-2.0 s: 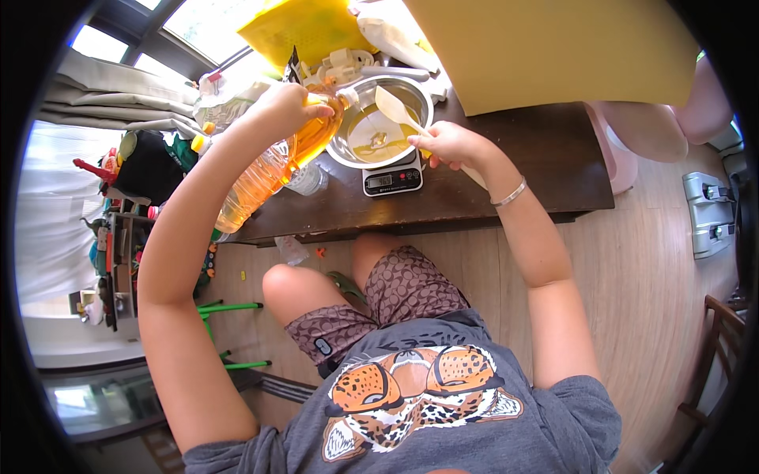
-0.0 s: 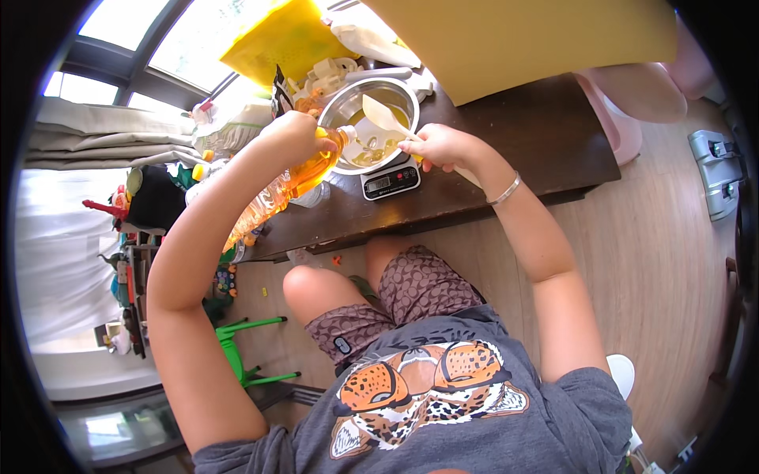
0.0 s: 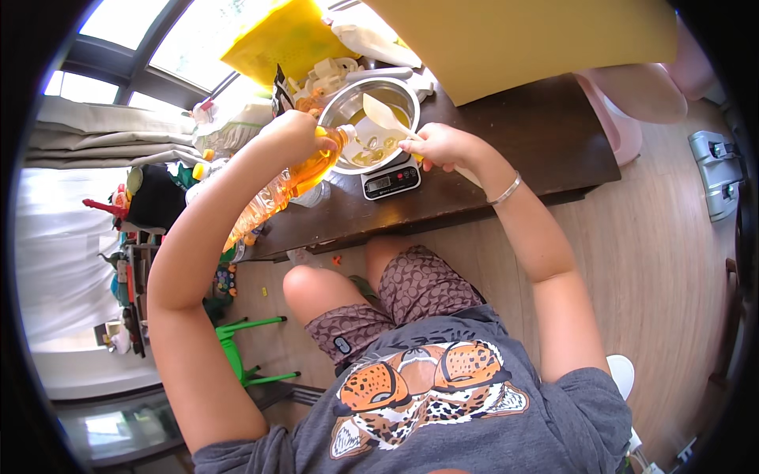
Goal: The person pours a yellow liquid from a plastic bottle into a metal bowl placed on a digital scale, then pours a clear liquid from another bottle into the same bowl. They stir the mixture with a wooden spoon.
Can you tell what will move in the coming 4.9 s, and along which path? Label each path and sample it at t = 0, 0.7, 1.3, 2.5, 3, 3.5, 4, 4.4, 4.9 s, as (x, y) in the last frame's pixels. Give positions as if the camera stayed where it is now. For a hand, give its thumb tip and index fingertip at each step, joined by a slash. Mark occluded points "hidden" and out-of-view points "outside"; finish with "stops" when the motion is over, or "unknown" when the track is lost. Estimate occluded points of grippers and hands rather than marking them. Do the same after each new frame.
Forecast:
plastic bottle of yellow oil: (282, 185) (270, 176) (278, 179) (275, 184) (268, 179) (265, 184) (268, 185) stops
left hand: (334, 148)/(304, 144) (318, 121)/(284, 127) (326, 129)/(293, 132) (320, 133)/(289, 139) (312, 123)/(282, 131) (307, 127)/(277, 135) stops

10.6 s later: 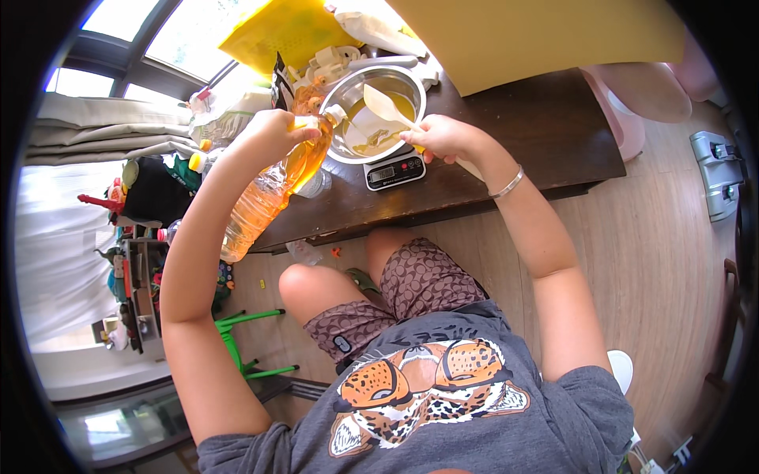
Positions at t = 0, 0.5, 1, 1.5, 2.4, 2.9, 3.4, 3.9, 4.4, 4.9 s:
plastic bottle of yellow oil: (273, 186) (277, 183) (284, 175) (277, 164) (247, 137) (268, 157) (270, 166) (269, 164) (271, 167) (275, 168)
left hand: (321, 132)/(286, 139) (322, 134)/(289, 134) (331, 139)/(300, 135) (331, 131)/(308, 125) (311, 86)/(278, 83) (319, 103)/(289, 105) (312, 117)/(283, 122) stops

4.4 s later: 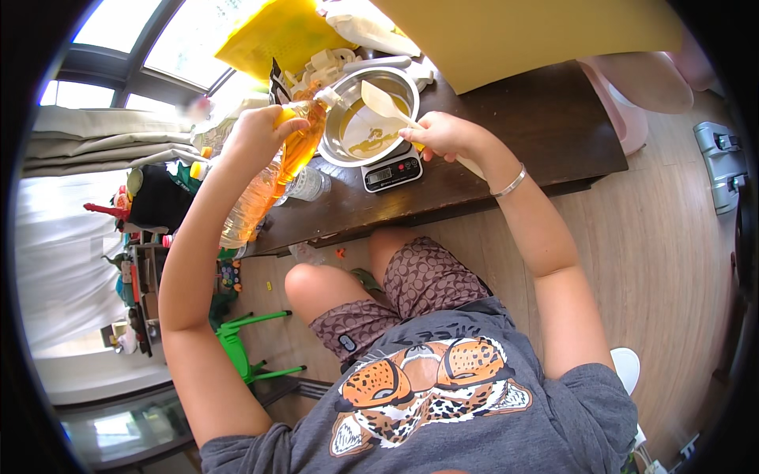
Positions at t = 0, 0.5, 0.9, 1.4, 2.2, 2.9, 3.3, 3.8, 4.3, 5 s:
plastic bottle of yellow oil: (268, 173) (272, 173) (273, 176) (277, 178) (283, 190) (279, 177) stops
left hand: (307, 123)/(282, 127) (310, 125)/(284, 130) (310, 126)/(285, 132) (314, 127)/(283, 134) (320, 135)/(295, 136) (327, 126)/(299, 124) (325, 132)/(303, 125) (320, 136)/(302, 126) (325, 133)/(305, 123) (324, 129)/(295, 126)
right hand: (398, 134)/(418, 149) (400, 135)/(419, 149) (401, 135)/(421, 149) (402, 135)/(421, 150) (407, 131)/(429, 145) stops

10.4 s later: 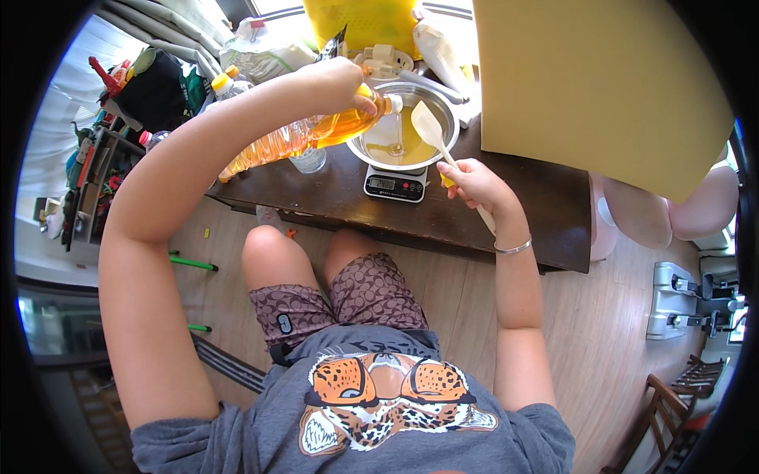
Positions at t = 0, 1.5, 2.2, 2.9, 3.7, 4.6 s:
plastic bottle of yellow oil: (304, 135) (306, 137) (305, 141) (302, 138) (300, 143) (308, 159)
cream spatula: (448, 159) (449, 158) (446, 158) (446, 154) (445, 153) (453, 131)
small yellow bottle cap: (447, 181) (447, 180) (444, 180) (445, 176) (443, 175) (433, 133)
left hand: (375, 115)/(344, 96) (373, 118)/(343, 101) (378, 114)/(347, 103) (372, 115)/(341, 98) (371, 119)/(337, 103) (346, 115)/(325, 121)
right hand: (438, 163)/(450, 186) (439, 163)/(448, 186) (435, 162)/(444, 185) (435, 159)/(444, 182) (434, 158)/(443, 179) (438, 116)/(435, 134)

